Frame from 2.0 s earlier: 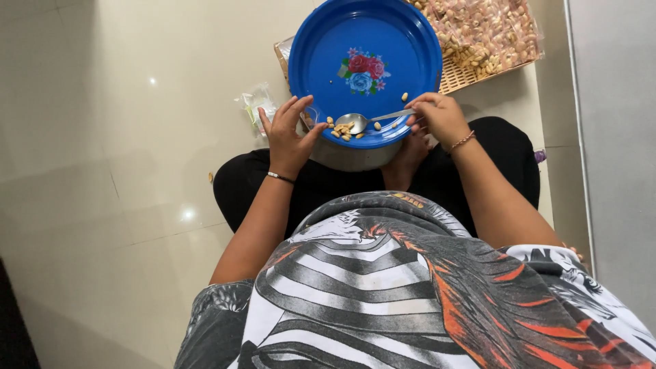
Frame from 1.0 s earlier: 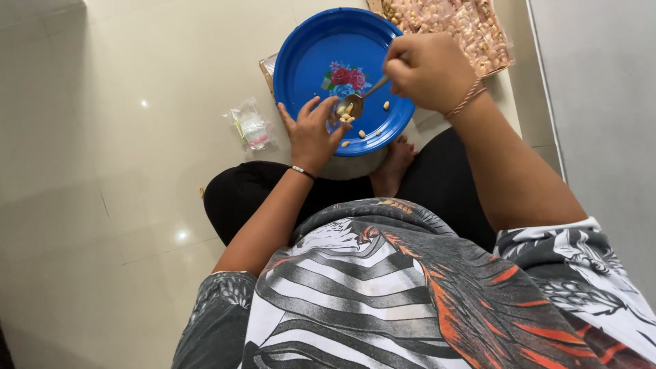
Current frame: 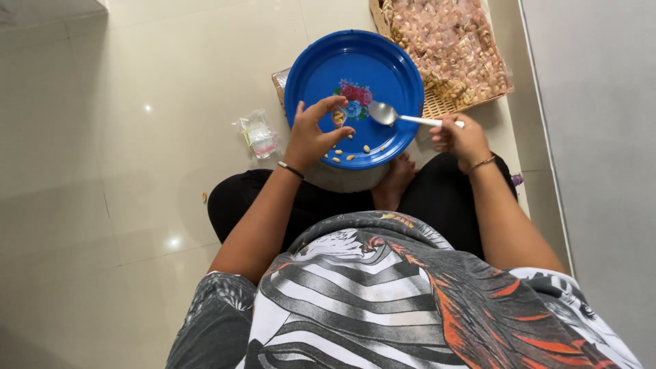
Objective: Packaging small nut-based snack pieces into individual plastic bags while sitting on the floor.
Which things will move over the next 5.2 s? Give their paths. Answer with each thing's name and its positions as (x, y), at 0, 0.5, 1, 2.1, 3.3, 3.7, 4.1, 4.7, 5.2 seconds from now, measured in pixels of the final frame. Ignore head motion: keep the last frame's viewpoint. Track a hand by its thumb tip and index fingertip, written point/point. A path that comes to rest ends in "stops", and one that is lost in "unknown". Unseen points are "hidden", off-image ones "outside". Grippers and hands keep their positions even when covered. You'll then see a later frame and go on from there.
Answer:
metal spoon: (408, 118) (388, 123) (388, 123) (388, 123) (387, 126) (347, 122) (384, 123) (419, 104) (399, 137)
small clear peanut bag: (339, 119) (347, 121) (347, 124) (364, 99) hidden hidden hidden hidden hidden
left hand: (356, 131)/(345, 98) (355, 146)/(364, 105) (361, 136)/(368, 119) (353, 148)/(330, 89) (304, 136)/(290, 140) (304, 140)/(292, 138) (294, 137)/(282, 138) (298, 140)/(288, 137) (298, 140)/(289, 136)
right hand: (443, 122)/(442, 119) (393, 127)/(394, 96) (352, 128)/(355, 122) (366, 105)/(373, 104) (416, 143)/(424, 133) (385, 127)/(365, 120) (423, 136)/(408, 128) (455, 121)/(445, 112) (434, 145)/(427, 140)

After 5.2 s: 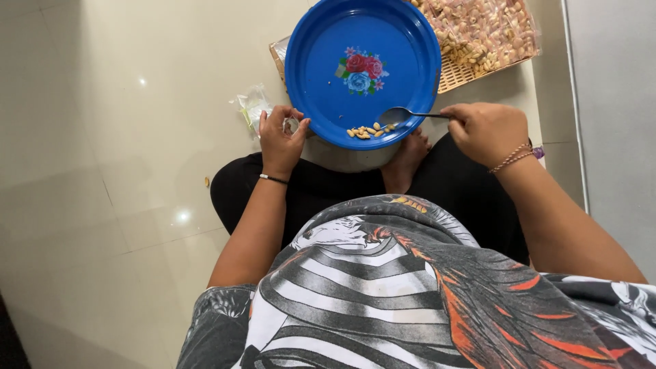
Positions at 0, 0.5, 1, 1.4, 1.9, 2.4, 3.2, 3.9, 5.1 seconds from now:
metal spoon: (418, 114) (423, 106) (385, 123) (386, 112) (389, 93) (389, 86) (404, 82) (389, 105) (379, 115)
small clear peanut bag: (291, 125) (294, 127) (295, 130) (294, 130) (342, 115) (364, 107) (338, 105) (322, 134) (333, 142)
left hand: (308, 120)/(298, 117) (311, 124)/(300, 120) (314, 123)/(303, 124) (312, 123)/(303, 122) (350, 114)/(346, 105) (371, 98)/(364, 95) (352, 105)/(339, 98) (334, 134)/(324, 129) (337, 142)/(332, 133)
right hand: (458, 118)/(449, 112) (465, 103)/(458, 102) (420, 115)/(413, 113) (423, 102)/(416, 101) (440, 69)/(433, 70) (399, 83)/(398, 59) (422, 80)/(411, 74) (422, 107)/(410, 106) (416, 104)/(403, 105)

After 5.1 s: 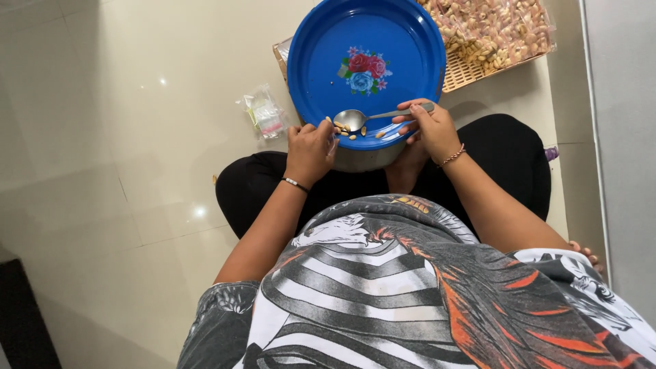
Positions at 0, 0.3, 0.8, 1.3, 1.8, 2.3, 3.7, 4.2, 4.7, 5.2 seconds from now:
metal spoon: (379, 116) (378, 119) (406, 94) (342, 103) (383, 79) (406, 105) (400, 119) (400, 125) (447, 56) (382, 55)
small clear peanut bag: (332, 144) (333, 142) (325, 126) (308, 125) (290, 125) (312, 131) (355, 134) (354, 128) (328, 76) (363, 83)
left hand: (337, 143)/(331, 134) (336, 141)/(334, 132) (343, 126)/(328, 119) (365, 124)/(359, 115) (304, 118)/(291, 114) (329, 132)/(313, 125) (356, 129)/(352, 128) (361, 127)/(353, 120) (351, 72)/(334, 64) (367, 76)/(361, 66)
right hand: (416, 106)/(403, 106) (414, 107)/(402, 109) (459, 63)/(440, 75) (336, 113)/(360, 108) (412, 68)/(403, 68) (444, 102)/(431, 104) (430, 112)/(417, 114) (432, 115)/(420, 118) (514, 19)/(497, 33) (367, 23)/(395, 20)

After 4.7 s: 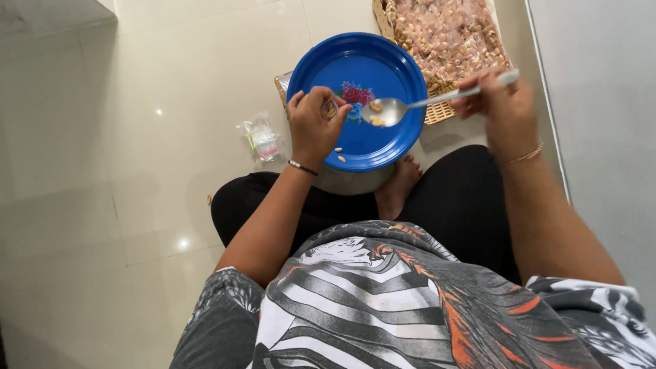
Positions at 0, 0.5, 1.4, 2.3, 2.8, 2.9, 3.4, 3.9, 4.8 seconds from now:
metal spoon: (430, 100) (385, 98) (442, 83) (422, 94) stops
small clear peanut bag: (329, 110) (359, 117) (314, 111) (298, 142) (302, 149) (303, 148) (312, 147) (310, 143) (327, 115)
left hand: (349, 107)/(335, 100) (363, 112)/(358, 103) (329, 105)/(319, 103) (317, 133)/(303, 132) (323, 142)/(310, 140) (324, 142)/(310, 138) (329, 146)/(317, 139) (328, 142)/(315, 138) (345, 113)/(333, 111)
right hand: (485, 76)/(471, 86) (367, 71)/(389, 70) (470, 77)/(464, 78) (397, 174)/(398, 171) (367, 166)/(369, 171) (383, 186)/(388, 182) (342, 143)/(340, 140) (352, 167)/(351, 154) (369, 138)/(366, 138)

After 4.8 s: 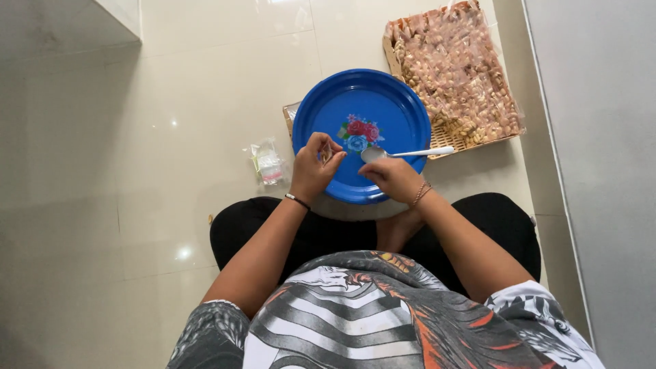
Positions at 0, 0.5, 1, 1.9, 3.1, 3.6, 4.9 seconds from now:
small clear peanut bag: (326, 154) (339, 162) (350, 156) (353, 159) (360, 159) (363, 166) (368, 164)
left hand: (344, 152)/(332, 150) (358, 159)/(351, 161) (366, 162)/(358, 153) (368, 162)/(359, 156) (358, 152)/(359, 148) (356, 155)/(361, 158) (366, 152)/(368, 152)
right hand: (367, 175)/(364, 175) (341, 155)/(339, 154) (374, 140)/(362, 139) (358, 155)/(360, 152) (369, 152)/(375, 152) (368, 153)/(374, 156) (373, 152)/(372, 158)

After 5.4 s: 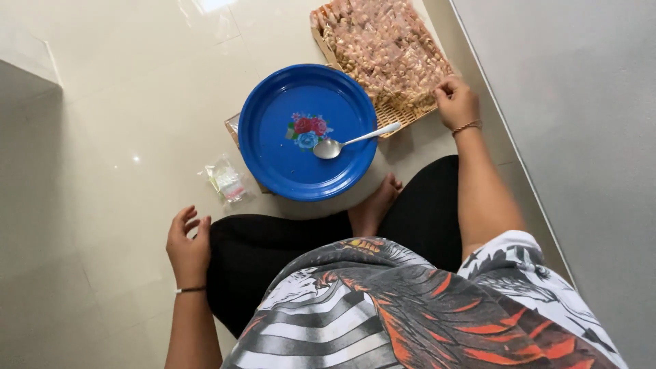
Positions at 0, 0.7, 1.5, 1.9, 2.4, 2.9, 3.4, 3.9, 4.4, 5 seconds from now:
round blue flower tray: (308, 131) (308, 131) (277, 123) (238, 144) (307, 193) (326, 211) (332, 216) (319, 184) (281, 140) (289, 134)
brown cardboard box: (233, 128) (233, 128) (198, 122) (267, 60) (343, 123) (303, 162) (313, 164) (260, 161) (221, 127) (227, 128)
left hand: (208, 218)/(192, 208) (213, 244)/(198, 233) (241, 152)/(212, 147) (219, 197)/(199, 183) (276, 243)/(265, 224) (296, 247)/(266, 230) (292, 249)/(264, 221) (286, 209)/(259, 174) (254, 165)/(225, 132) (260, 163)/(229, 133)
right hand: (438, 91)/(436, 91) (401, 152)/(403, 154) (354, 140)/(349, 129) (334, 107)/(324, 108) (383, 165)/(380, 142) (386, 177)/(381, 158) (389, 196)/(394, 172) (383, 182)/(384, 162) (378, 147)/(378, 135) (377, 120)/(375, 120)

